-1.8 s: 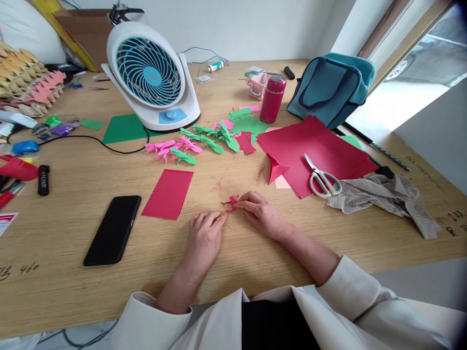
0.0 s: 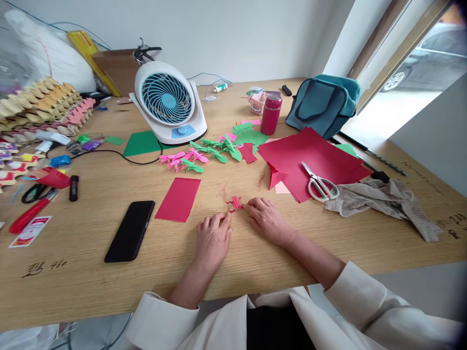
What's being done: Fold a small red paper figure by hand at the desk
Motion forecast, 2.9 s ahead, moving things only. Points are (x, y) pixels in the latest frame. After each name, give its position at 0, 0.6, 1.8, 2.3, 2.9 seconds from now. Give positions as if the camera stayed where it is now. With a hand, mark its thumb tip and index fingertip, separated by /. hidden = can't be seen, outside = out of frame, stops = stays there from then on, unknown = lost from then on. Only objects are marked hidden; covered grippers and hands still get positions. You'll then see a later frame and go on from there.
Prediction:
small red paper figure: (236, 203) (235, 203) (229, 172) (227, 177) (228, 176)
left hand: (228, 228)/(230, 214) (213, 221)/(219, 213) (215, 223)/(219, 213) (220, 231)/(226, 222) (224, 197)/(227, 185)
right hand: (249, 217)/(242, 208) (249, 209)/(245, 207) (226, 176)/(229, 165) (249, 188)/(247, 182) (238, 183)/(232, 178)

